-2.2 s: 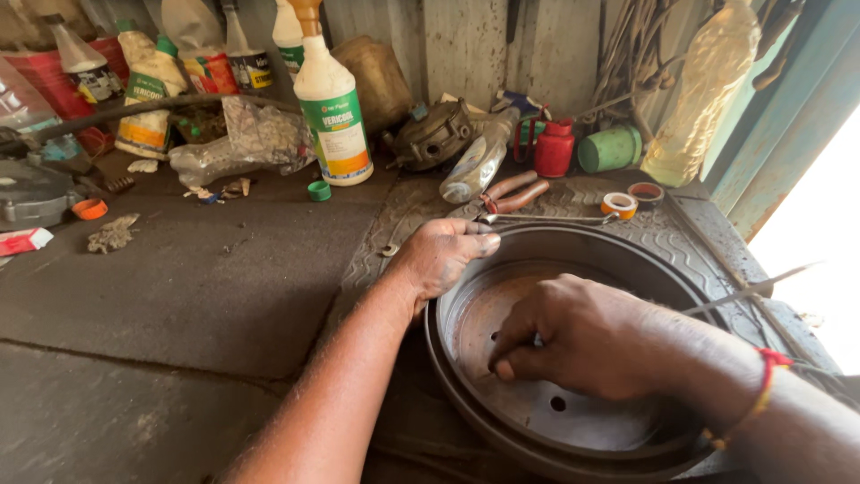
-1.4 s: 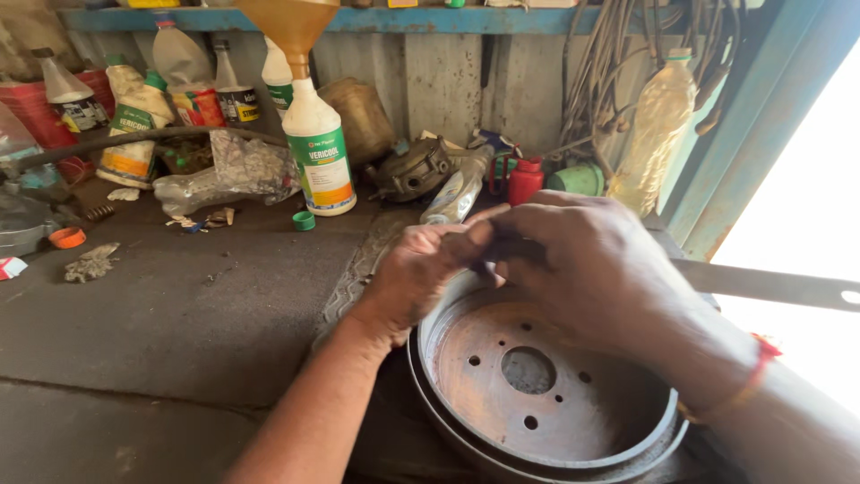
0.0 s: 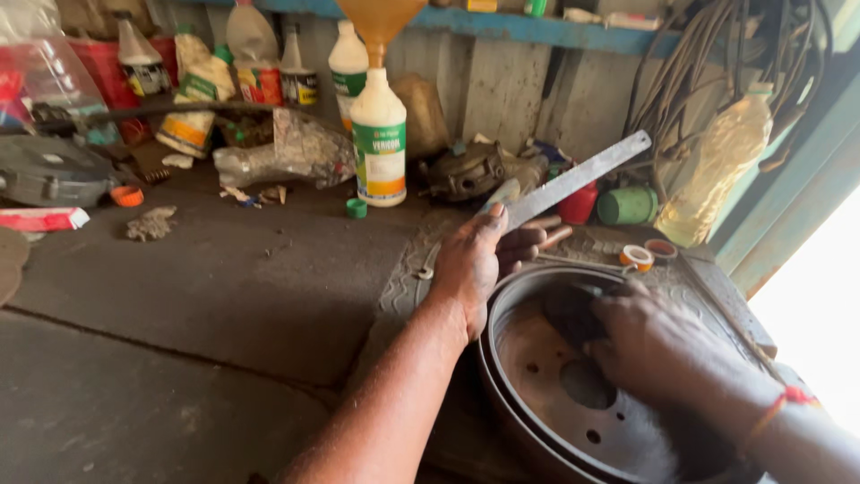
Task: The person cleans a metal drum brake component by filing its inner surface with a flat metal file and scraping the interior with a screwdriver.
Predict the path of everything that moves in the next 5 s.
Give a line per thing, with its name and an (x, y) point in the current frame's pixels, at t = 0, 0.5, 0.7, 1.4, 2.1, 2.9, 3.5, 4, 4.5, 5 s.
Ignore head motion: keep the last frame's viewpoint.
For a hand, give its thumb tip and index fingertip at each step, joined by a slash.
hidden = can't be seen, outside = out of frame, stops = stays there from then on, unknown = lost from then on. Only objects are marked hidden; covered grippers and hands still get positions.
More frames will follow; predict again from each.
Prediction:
flat metal file blade: (562, 187) (577, 192) (582, 193) (592, 195) (585, 195) (584, 197) (586, 198) (585, 205) stops
dark cleaning rag: (575, 312) (519, 350) (566, 420) (531, 372) (560, 383) (630, 453) (759, 483) (785, 351) (528, 367) (696, 442)
left hand: (496, 208)/(522, 216) (505, 210)/(535, 225) (507, 212)/(535, 224) (516, 209)/(542, 220) (510, 208)/(537, 218) (512, 211)/(537, 222) (512, 211)/(536, 228) (510, 211)/(530, 227) (515, 212)/(539, 224) (512, 211)/(531, 227)
right hand: (588, 346)/(601, 321) (529, 358)/(507, 329) (579, 428)/(567, 421) (542, 380)/(516, 359) (573, 362)/(530, 361) (633, 459)/(625, 463) (735, 416)/(711, 401) (743, 293)/(743, 259) (526, 376)/(524, 353) (695, 419)/(656, 407)

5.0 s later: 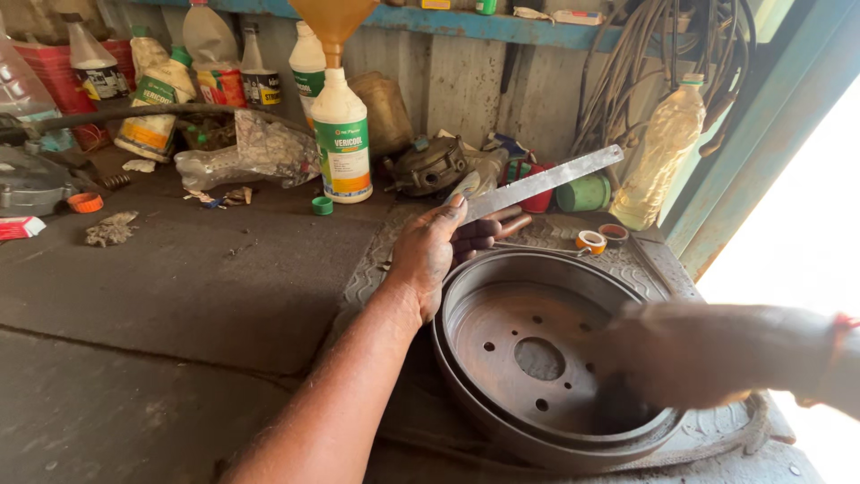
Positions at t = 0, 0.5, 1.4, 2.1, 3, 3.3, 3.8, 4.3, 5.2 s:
flat metal file blade: (531, 186) (533, 189) (684, 215) (670, 337) (667, 360) (668, 344) (647, 331) (674, 317) (668, 299)
dark cleaning rag: (621, 397) (802, 341) (772, 356) stops
left hand: (457, 197)/(478, 211) (461, 198)/(484, 211) (521, 201)/(550, 224) (498, 253)/(481, 243) (486, 272)/(483, 258) (486, 273)/(484, 259) (490, 273)/(484, 258) (489, 275)/(485, 264) (491, 290)/(477, 281)
right hand: (628, 378)/(595, 371) (693, 296)/(686, 277) (666, 284)/(664, 266) (621, 351)/(629, 329) (560, 403)/(557, 390) (555, 401)/(550, 387) (548, 417)/(547, 405) (558, 383)/(550, 341) (576, 351)/(563, 336)

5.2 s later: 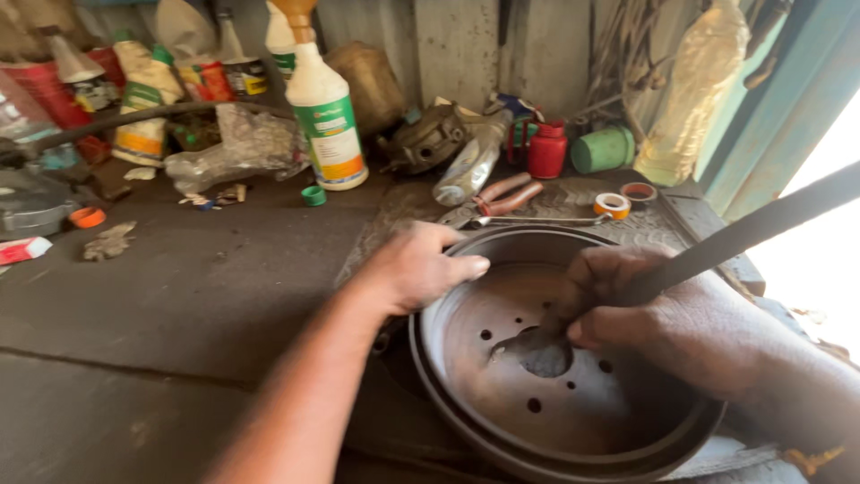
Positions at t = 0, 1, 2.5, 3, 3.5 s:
flat metal file blade: (685, 265) (748, 348) (647, 197) (655, 202) (664, 201)
left hand: (482, 270)/(471, 260) (462, 285)/(459, 258) (439, 277)/(456, 260) stops
right hand: (575, 335)/(561, 317) (544, 366)/(545, 319) (554, 318)/(597, 333) (544, 342)/(572, 343) (548, 351)/(568, 352)

